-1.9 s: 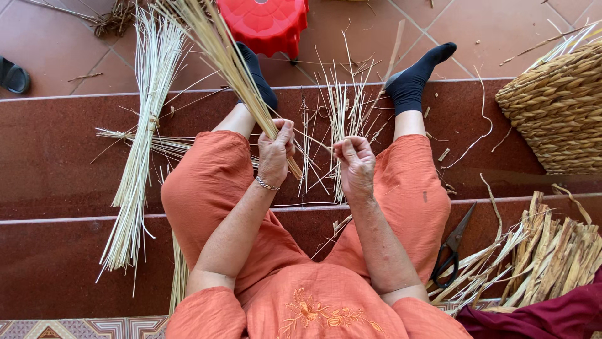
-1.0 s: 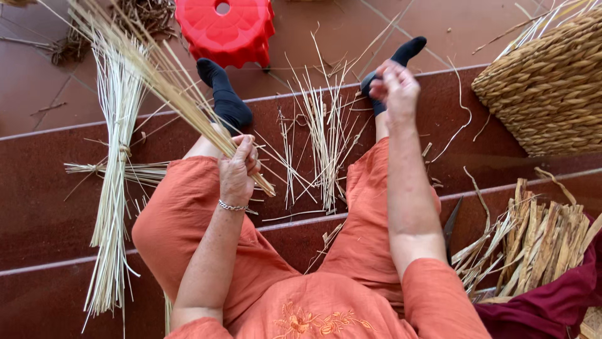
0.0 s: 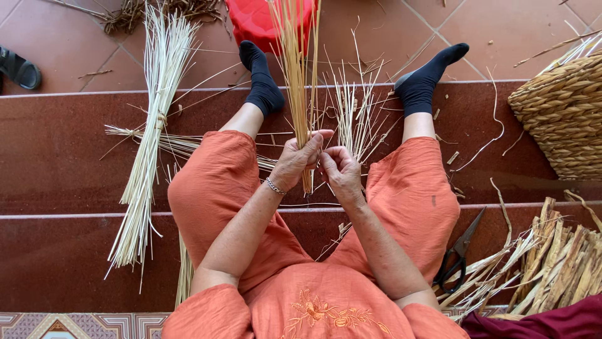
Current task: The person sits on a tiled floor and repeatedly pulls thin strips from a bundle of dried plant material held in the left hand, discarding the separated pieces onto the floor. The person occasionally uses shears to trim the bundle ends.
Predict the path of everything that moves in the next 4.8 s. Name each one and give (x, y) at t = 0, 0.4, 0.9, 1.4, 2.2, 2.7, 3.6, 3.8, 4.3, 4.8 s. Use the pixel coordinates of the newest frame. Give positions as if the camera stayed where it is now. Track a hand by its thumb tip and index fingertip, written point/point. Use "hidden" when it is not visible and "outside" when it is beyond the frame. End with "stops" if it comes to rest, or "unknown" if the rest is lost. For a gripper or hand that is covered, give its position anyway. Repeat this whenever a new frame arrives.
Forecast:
bundle of tan plant strips: (296, 85) (277, 88) (261, 96) (247, 101) (256, 94) (290, 100) (280, 96) (288, 99) (296, 100) (314, 97)
thin dried plant strip: hidden hidden hidden hidden hidden (328, 124) (314, 123) (327, 120) (335, 123) (363, 109)
left hand: (318, 136)/(331, 134) (304, 124)/(318, 137) (302, 138)/(314, 138) (285, 133)/(296, 140) (291, 132)/(300, 140) (317, 146)/(316, 142) (313, 139)/(315, 136) (318, 146)/(321, 144) (321, 147)/(325, 142) (330, 161)/(332, 160)
right hand: (323, 155)/(323, 156) (335, 150)/(326, 153) (342, 150)/(312, 147) (342, 157)/(348, 160) (342, 157)/(342, 155) (329, 158)/(330, 154) (341, 147)/(339, 142) (335, 150)/(333, 146) (327, 153)/(326, 152) (344, 141)/(344, 141)

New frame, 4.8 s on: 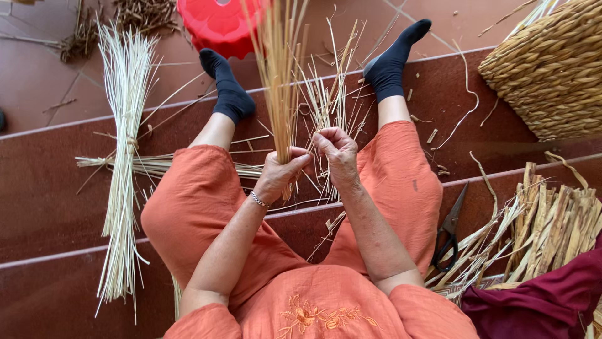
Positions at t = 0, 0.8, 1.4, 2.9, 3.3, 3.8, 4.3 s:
bundle of tan plant strips: (280, 94) (279, 93) (261, 89) (155, 87) (76, 114) (61, 133) (76, 120)
thin dried plant strip: (331, 99) (340, 96) (305, 137) (265, 123) (244, 116) (212, 115) (236, 113)
left hand: (307, 157)/(309, 155) (305, 160)/(308, 159) (301, 152)/(305, 151) (233, 111)/(241, 114) (178, 108)/(186, 113) (143, 118)/(156, 116) (168, 114)/(179, 114)
right hand: (318, 134)/(318, 134) (365, 58)/(369, 67) (307, 137)/(313, 141) (324, 133)/(327, 138) (363, 112)/(365, 116) (489, 52)/(480, 58) (364, 81)/(360, 64)

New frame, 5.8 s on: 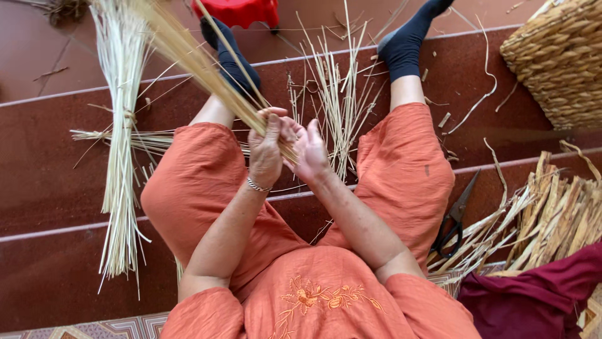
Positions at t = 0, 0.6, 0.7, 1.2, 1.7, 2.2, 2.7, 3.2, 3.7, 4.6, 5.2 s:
bundle of tan plant strips: (212, 77) (203, 85) (202, 86) (204, 87) (203, 87) (209, 85) (253, 76) (238, 78) (209, 88) (221, 73) (236, 74)
thin dried plant strip: hidden hidden hidden hidden hidden hidden (306, 105) (294, 116) hidden hidden hidden
left hand: (273, 114)/(285, 113) (248, 112)/(264, 117) (249, 113)/(265, 118) (250, 112)/(266, 117) (251, 113)/(266, 120) (255, 114)/(270, 121) (291, 119)/(291, 116) (274, 113)/(271, 105) (260, 115)/(264, 110) (271, 115)/(274, 111) (279, 115)/(283, 113)
right hand: (318, 119)/(284, 119) (327, 133)/(331, 134) (327, 136)/(332, 137) (320, 128)/(321, 130) (331, 126)/(334, 133) (333, 132)/(335, 134) (310, 133)/(309, 131) (298, 146)/(298, 141) (331, 129)/(333, 131) (324, 133)/(327, 133) (324, 128)/(325, 125)

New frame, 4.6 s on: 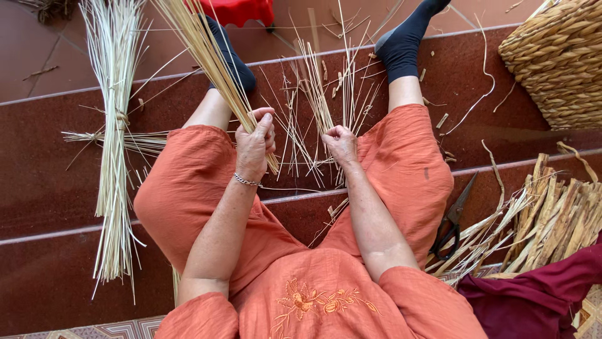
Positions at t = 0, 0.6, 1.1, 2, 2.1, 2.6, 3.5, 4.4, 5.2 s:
bundle of tan plant strips: (218, 73) (233, 74) (250, 77) (230, 77) (239, 81) (284, 87) (220, 86) (265, 88) (288, 86)
thin dried plant strip: (319, 80) (321, 80) (305, 106) (309, 116) (327, 92) (328, 98) (260, 101) (314, 96) hidden
left hand: (269, 116)/(273, 113) (277, 116)/(281, 113) (292, 122)/(294, 117) (275, 112)/(277, 113) (282, 118)/(285, 116) (307, 139)/(309, 137) (260, 111)/(264, 111) (297, 131)/(299, 130) (302, 137)/(309, 143)
right hand: (322, 133)/(326, 133) (323, 128)/(323, 126) (310, 131)/(308, 128) (309, 130)/(308, 129) (320, 121)/(320, 121) (322, 121)/(321, 118) (297, 148)/(295, 143) (313, 125)/(312, 124) (318, 125)/(312, 123)

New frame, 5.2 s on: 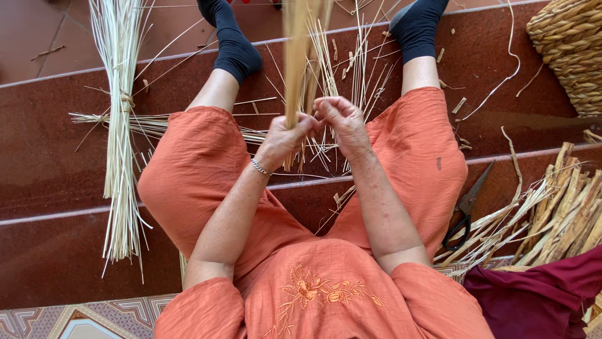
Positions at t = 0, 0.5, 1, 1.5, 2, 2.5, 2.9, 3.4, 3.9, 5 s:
bundle of tan plant strips: (295, 66) (227, 63) (236, 60) (255, 56) (262, 61) (277, 61) (267, 63) (240, 64) (246, 61) (298, 67)
thin dried plant strip: hidden hidden (335, 63) (355, 63) (366, 70) (316, 73) hidden hidden hidden hidden
thin dried plant strip: hidden hidden hidden hidden hidden hidden hidden hidden (344, 74) (318, 80)
left hand: (309, 120)/(316, 128) (273, 101)/(283, 102) (275, 98)/(286, 102) (288, 101)/(297, 103) (291, 102)/(299, 104) (303, 112)/(309, 106) (295, 107)/(300, 114) (278, 102)/(286, 102) (281, 100)/(287, 102) (307, 121)/(309, 126)
right hand: (326, 108)/(320, 105) (338, 121)/(339, 122) (335, 115)/(337, 115) (338, 105)/(341, 102) (345, 102)/(348, 98) (311, 118)/(313, 110) (327, 109)/(326, 111) (352, 119)/(353, 122) (341, 117)/(345, 118) (323, 106)/(319, 105)

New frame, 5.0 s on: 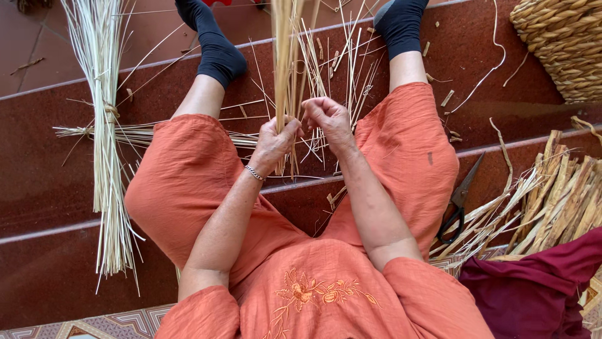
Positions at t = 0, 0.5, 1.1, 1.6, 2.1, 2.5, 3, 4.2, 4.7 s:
bundle of tan plant strips: (283, 68) (250, 69) (262, 65) (290, 66) (241, 70) (243, 67) (239, 56) (172, 35) (232, 49)
thin dried plant strip: hidden hidden (329, 82) (312, 76) hidden hidden hidden hidden hidden
thin dried plant strip: hidden hidden hidden hidden hidden (347, 72) (339, 58) (294, 89) (276, 46)
left hand: (296, 122)/(298, 127) (275, 111)/(285, 113) (284, 110)/(290, 114) (300, 123)/(304, 126) (273, 117)/(282, 121) (274, 115)/(283, 118) (270, 103)/(276, 105) (245, 71)/(251, 69) (282, 103)/(286, 107)
right hand: (311, 105)/(307, 105) (344, 116)/(348, 117) (325, 105)/(328, 101) (310, 106)/(311, 104) (349, 88)/(356, 93) (344, 95)/(349, 97) (336, 94)/(338, 85) (310, 112)/(307, 106) (336, 77)/(343, 66)

